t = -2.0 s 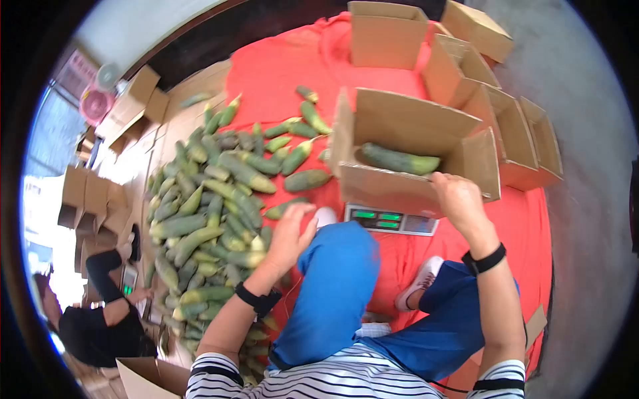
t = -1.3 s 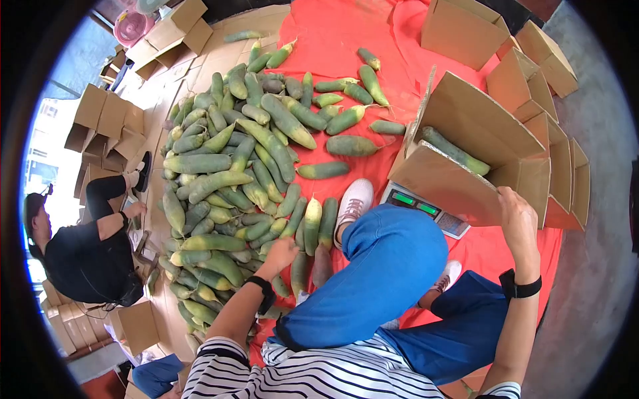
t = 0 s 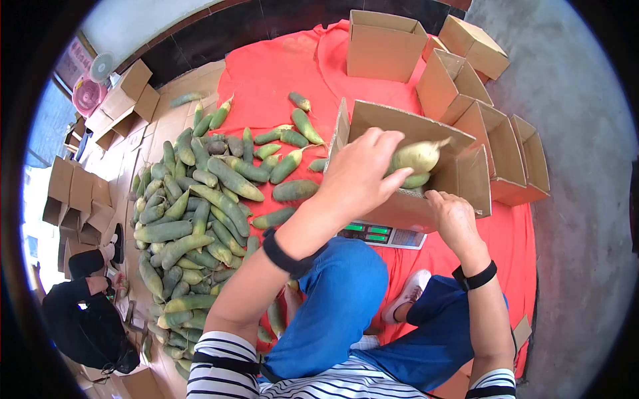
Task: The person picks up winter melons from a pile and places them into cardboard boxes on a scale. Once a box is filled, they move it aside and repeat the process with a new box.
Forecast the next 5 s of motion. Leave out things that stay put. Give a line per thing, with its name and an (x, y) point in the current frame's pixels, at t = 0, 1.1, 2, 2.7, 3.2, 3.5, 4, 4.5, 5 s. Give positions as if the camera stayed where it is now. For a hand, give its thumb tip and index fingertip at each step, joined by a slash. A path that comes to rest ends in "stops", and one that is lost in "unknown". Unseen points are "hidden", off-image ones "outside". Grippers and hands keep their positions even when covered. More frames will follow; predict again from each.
purplish gray melon: (294, 301) (298, 311) (391, 171) (374, 178) stops
dull green melon: hidden hidden hidden (277, 314) (232, 215) (334, 166) hidden hidden hidden
dark green melon with yellow tip: (290, 266) (290, 266) (290, 266) (290, 266) (290, 266) (290, 266) (290, 266) (288, 268) (382, 142)
left hand: (400, 172)/(395, 137) (301, 302)/(289, 294) (279, 225)/(274, 217) (282, 314)/(267, 308) (243, 227)/(220, 202) (331, 178)/(305, 141) (295, 279)/(282, 274) (288, 273)/(287, 273) (344, 171)/(343, 120)

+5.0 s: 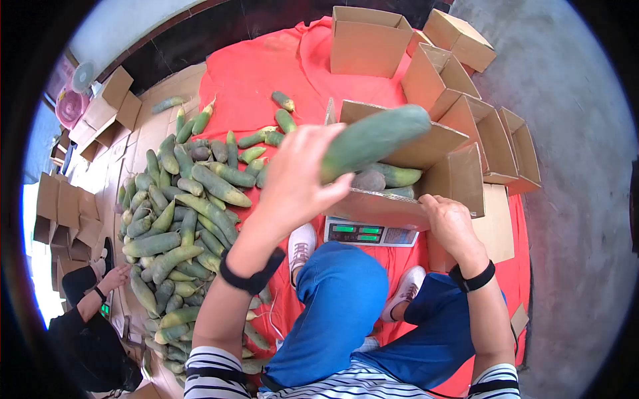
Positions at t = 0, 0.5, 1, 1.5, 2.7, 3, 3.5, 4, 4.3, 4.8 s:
cardboard box with tucked flaps: (484, 227) (484, 227) (484, 227) (484, 227) (499, 299) (503, 295) (516, 226) (514, 222) (514, 222) (503, 219)
dark green melon with yellow tip: (371, 142) (401, 177) stops
left hand: (336, 178)/(333, 124) (365, 304)/(362, 274) (337, 298)/(333, 278) (333, 297)/(333, 279) (346, 293)/(348, 276) (344, 292)/(345, 274) (350, 294)/(349, 275) (331, 295)/(332, 276) (323, 297)/(323, 278) (330, 301)/(332, 283)
right hand: (430, 210)/(429, 206) (428, 210)/(426, 207) (424, 210)/(423, 208) (512, 231)/(513, 235) (499, 330)/(483, 327) (492, 322)/(485, 320) (510, 250)/(506, 246) (489, 275)/(486, 269) (497, 252)/(503, 242) (481, 238)/(483, 242)

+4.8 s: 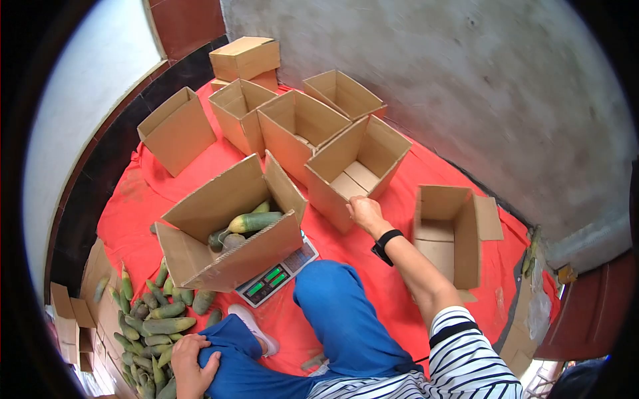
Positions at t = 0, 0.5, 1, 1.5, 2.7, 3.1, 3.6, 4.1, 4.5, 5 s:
cardboard box with loose flap: (449, 241) (417, 243) (459, 242) (458, 240) (379, 207) stops
left hand: (217, 359)/(207, 348) (214, 355)/(206, 344) (217, 357)/(209, 347) (215, 360)/(206, 352) (214, 360)/(200, 351) (210, 363)/(199, 354) (215, 364)/(201, 351) (224, 376)/(220, 374) (203, 389)/(192, 383) (211, 385)/(194, 380)
right hand: (346, 206)/(353, 206) (413, 230)/(431, 202) (460, 265)/(456, 273) (432, 248)/(439, 255) (383, 204)/(375, 187) (267, 354)/(219, 341) (202, 266)/(192, 258) (248, 254)/(233, 240) (244, 249)/(238, 238) (242, 251)/(241, 240)

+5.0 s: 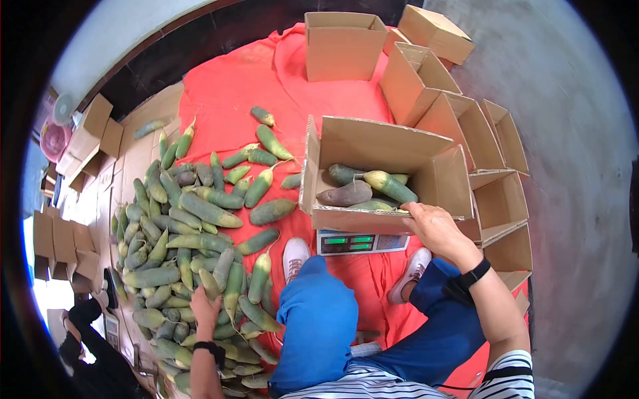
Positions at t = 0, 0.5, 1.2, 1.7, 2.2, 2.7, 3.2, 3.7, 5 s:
long curved light green melon: (210, 285) (323, 145) (365, 168) stops
pale gray-green melon: (224, 269) (224, 269) (224, 269) (227, 266) (245, 260) (379, 186) (353, 182) (353, 182) hidden
green melon with white tip: (260, 277) (260, 277) (260, 277) (260, 277) (260, 277) (260, 277) (260, 277) (263, 275) (358, 197)
left hand: (217, 300)/(201, 284) (337, 208)/(318, 149) (273, 327)/(267, 319) (223, 285)/(207, 275) (245, 276)/(241, 274) (342, 228)/(320, 192) (283, 319)/(276, 314) (262, 295)/(251, 286) (290, 277)/(281, 263)

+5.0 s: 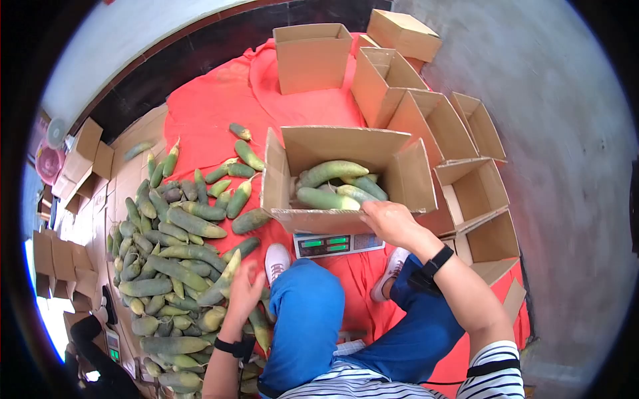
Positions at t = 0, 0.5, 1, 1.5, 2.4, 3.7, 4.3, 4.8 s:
green melon with yellowish end: (260, 327) (260, 327) (257, 297) (257, 270) (228, 225) (205, 277) hidden hidden
left hand: (262, 276)/(254, 264) (245, 316)/(238, 311) (263, 293)/(255, 289) (268, 277)/(258, 280) (221, 263)/(224, 243) (215, 297)/(200, 292) (233, 284)/(227, 264) (274, 308)/(260, 279)
right hand: (363, 219)/(371, 214) (364, 217)/(366, 209) (364, 215)/(363, 207) (364, 216)/(365, 207) (370, 222)/(373, 209) (370, 223)/(375, 212) (369, 227)/(375, 212) (411, 211)/(413, 187)

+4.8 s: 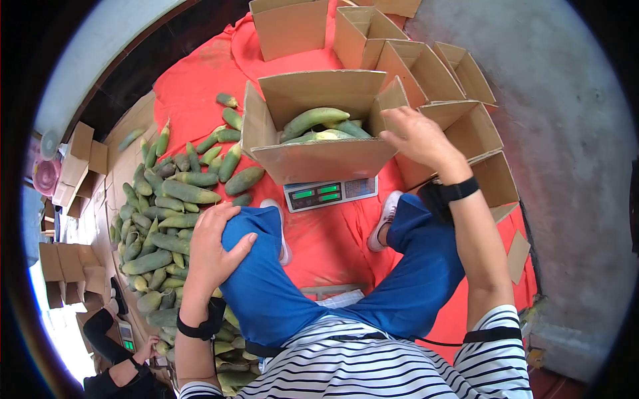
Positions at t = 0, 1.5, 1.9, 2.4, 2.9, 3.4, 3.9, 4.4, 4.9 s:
cardboard box with raised flaps: (324, 128) (324, 128) (324, 128) (324, 128) (325, 127) (355, 139) (461, 305) (470, 349) (478, 354)
left hand: (252, 240)/(236, 211) (261, 63)/(259, 55) (253, 109)/(242, 97) (252, 118)/(244, 124) (252, 128)/(249, 129) (272, 120)/(272, 121) (460, 272)/(451, 264) (382, 197)/(389, 177) (347, 148)/(352, 135)
right hand: (387, 135)/(387, 113) (432, 171)/(439, 161) (439, 151)/(439, 153) (498, 253)/(459, 210) (399, 104)/(416, 113) (427, 159)/(432, 169) (467, 347)/(462, 354) (489, 376)/(496, 373) (467, 213)/(473, 214)

